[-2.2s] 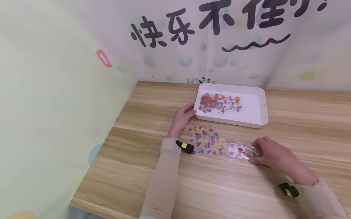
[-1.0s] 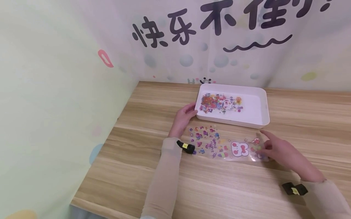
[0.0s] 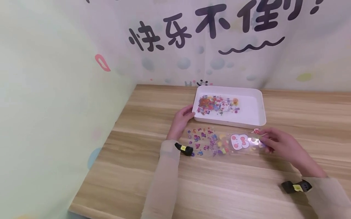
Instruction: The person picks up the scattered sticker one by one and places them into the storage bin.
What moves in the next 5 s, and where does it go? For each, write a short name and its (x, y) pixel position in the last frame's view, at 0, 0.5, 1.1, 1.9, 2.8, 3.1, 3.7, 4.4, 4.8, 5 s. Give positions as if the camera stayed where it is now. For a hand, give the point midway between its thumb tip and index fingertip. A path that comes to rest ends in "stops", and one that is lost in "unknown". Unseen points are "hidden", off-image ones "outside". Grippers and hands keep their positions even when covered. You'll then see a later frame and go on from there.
long clear sticker sheet with white bunny: (238, 142) (241, 132) (238, 121) (234, 114) (233, 110) (230, 106) (224, 106) (222, 108) stops
right hand: (258, 137) (264, 130) (262, 121) (256, 114) (255, 111) (250, 106) (242, 105) (239, 108) stops

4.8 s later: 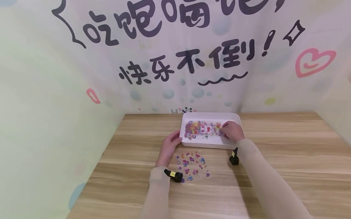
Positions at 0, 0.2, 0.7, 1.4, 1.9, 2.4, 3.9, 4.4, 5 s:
right hand: (221, 130) (221, 130) (221, 128) (220, 123) (219, 130) (212, 144) (200, 163) (202, 166) (200, 159)

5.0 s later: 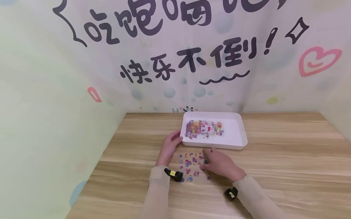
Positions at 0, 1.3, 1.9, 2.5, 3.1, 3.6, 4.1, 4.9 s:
square clear sheet of small colorful stickers: (194, 167) (195, 167) (197, 171) (201, 171) (211, 159) (215, 143) (222, 131) (222, 126)
right hand: (201, 159) (203, 159) (204, 159) (209, 158) (221, 148) (229, 137) (236, 132) (234, 131)

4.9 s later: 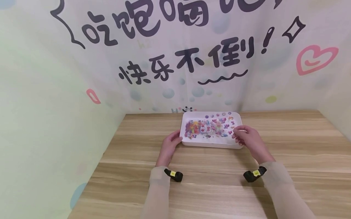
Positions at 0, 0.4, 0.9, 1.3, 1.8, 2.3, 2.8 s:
square clear sheet of small colorful stickers: (222, 126) (213, 123) (206, 123) (201, 126) (199, 127) (197, 129) (198, 130)
right hand: (233, 130) (225, 127) (217, 126) (211, 127) (208, 129) (206, 131) (206, 133)

